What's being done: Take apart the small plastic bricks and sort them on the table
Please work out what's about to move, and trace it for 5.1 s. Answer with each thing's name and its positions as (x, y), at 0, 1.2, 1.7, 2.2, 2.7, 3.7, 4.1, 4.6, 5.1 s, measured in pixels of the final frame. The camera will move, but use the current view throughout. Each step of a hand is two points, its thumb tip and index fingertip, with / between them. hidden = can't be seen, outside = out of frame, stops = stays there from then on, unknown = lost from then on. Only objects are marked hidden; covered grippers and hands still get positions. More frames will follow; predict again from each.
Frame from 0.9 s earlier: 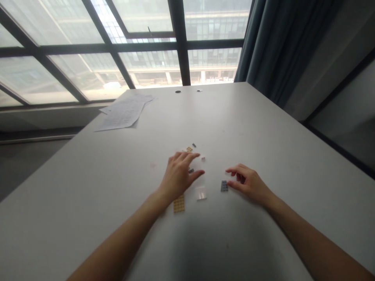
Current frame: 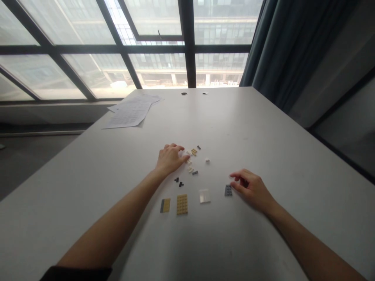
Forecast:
long white plate brick: (187, 153) (225, 189) stops
small white brick: (207, 162) (207, 162) (207, 162) (207, 162) (207, 162) (207, 162) (207, 162) (207, 162) (213, 169)
left hand: (188, 155)/(183, 150) (224, 196)/(225, 189) (226, 197)/(227, 184) (192, 171)/(195, 167) (170, 155)/(172, 152) (179, 161)/(177, 156) (203, 164)/(203, 157) (199, 160)/(202, 155) (211, 169)/(212, 170)
right hand: (232, 182)/(230, 178) (232, 195)/(227, 186) (232, 196)/(228, 185) (231, 187)/(229, 181) stops

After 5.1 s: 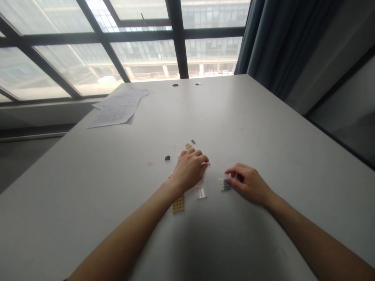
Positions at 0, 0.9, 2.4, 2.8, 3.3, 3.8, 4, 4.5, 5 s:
small white brick: (209, 164) (199, 165) (217, 179) (215, 177) (215, 179) stops
left hand: (207, 164)/(208, 164) (200, 165)/(196, 166) (214, 181)/(218, 180) stops

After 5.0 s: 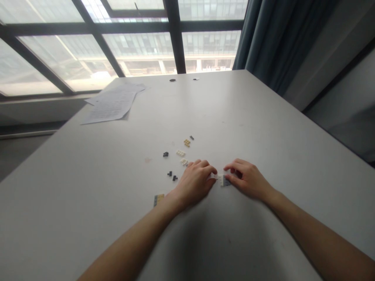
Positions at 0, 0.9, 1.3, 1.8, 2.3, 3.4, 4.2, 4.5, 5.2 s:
dark T-shaped brick: (170, 174) (170, 174) (170, 174) (170, 174) (170, 173) hidden (154, 176) (150, 173) (201, 208)
dark T-shaped brick: (175, 178) (175, 178) (175, 178) (175, 178) (175, 178) (175, 178) (178, 168) (195, 171) (210, 207)
left hand: (213, 178)/(217, 175) (215, 173)/(216, 168) (190, 155)/(190, 153) (172, 177)/(173, 168) (170, 175)/(174, 173) (150, 180)/(156, 180) (153, 178)/(156, 175) (149, 176)/(153, 172) (200, 209)/(200, 212)
right hand: (227, 175)/(224, 171) (227, 176)/(225, 172) (227, 175)/(225, 172) (227, 174)/(225, 172) (227, 175)/(226, 172) (177, 185)/(173, 178) (176, 170)/(176, 171) (195, 171)/(194, 170) (211, 210)/(207, 209)

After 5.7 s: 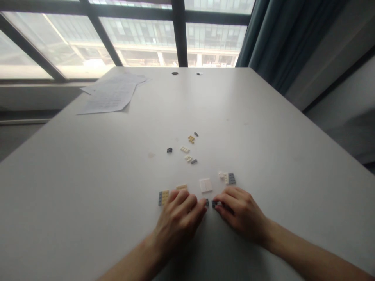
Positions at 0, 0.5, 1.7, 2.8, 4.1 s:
dark T-shaped brick: (207, 203) (208, 203) (208, 199) (208, 200) (206, 195)
dark T-shaped brick: (214, 204) (211, 201) (213, 199) (211, 199) (211, 195)
left hand: (202, 209)/(206, 206) (205, 209)/(208, 205) (211, 220)/(215, 217) (208, 215)/(213, 213) (205, 208)/(210, 203)

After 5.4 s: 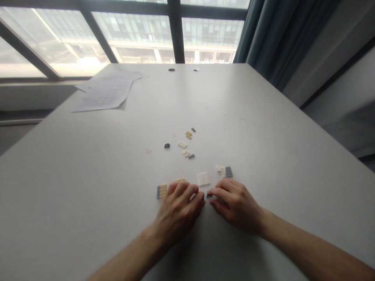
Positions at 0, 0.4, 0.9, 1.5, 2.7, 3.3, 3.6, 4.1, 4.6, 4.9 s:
black square brick: (167, 146) (167, 146) (167, 146) (167, 146) (167, 146) (161, 167) (160, 168) (157, 171) stops
small grey plate brick: (192, 156) (192, 156) (192, 156) (192, 156) (192, 156) (192, 156) (192, 156) (194, 157) (201, 162) (201, 162)
left hand: (201, 200)/(204, 198) (202, 201)/(206, 201) (200, 202)/(206, 200) (203, 197)/(208, 191) (166, 157)/(165, 148) (164, 167)/(162, 167) (166, 165)/(160, 168) (159, 160)/(157, 169) stops
right hand: (213, 201)/(209, 196) (212, 201)/(211, 201) (214, 202)/(211, 200) (212, 197)/(207, 194) (223, 191)/(220, 190) (226, 184)/(222, 185) (210, 163)/(207, 160) (198, 156)/(195, 158) (198, 139)/(199, 137) (192, 131)/(194, 131)

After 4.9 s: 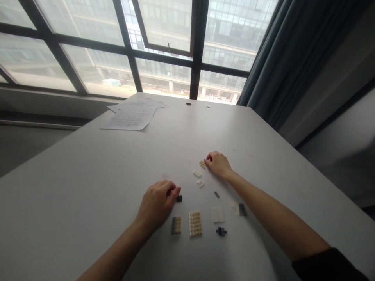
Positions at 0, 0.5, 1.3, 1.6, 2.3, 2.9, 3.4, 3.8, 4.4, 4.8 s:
small grey plate brick: (217, 194) (217, 194) (217, 194) (214, 196) (198, 200) (191, 199) stops
small grey plate brick: (207, 160) (198, 181) (191, 197) (190, 198) hidden hidden (187, 199) stops
small tan plate brick: (203, 166) (203, 166) (203, 166) (203, 166) (203, 166) (203, 166) (203, 166) (203, 166) (198, 172) (193, 183)
left hand: (179, 188)/(175, 196) (179, 189)/(176, 195) (185, 200)/(194, 196) (185, 201)/(193, 198) (186, 200)/(192, 198) (186, 200)/(191, 201) (187, 202)/(191, 197) (182, 193)/(185, 191) stops
right hand: (206, 160)/(207, 160) (202, 178)/(201, 180) (222, 189)/(216, 189) (216, 194)/(213, 195) (207, 197)/(198, 200) (195, 200)/(192, 198) (196, 198)/(193, 195) (214, 178)/(212, 175) (196, 174)/(198, 174) (197, 183)/(197, 184)

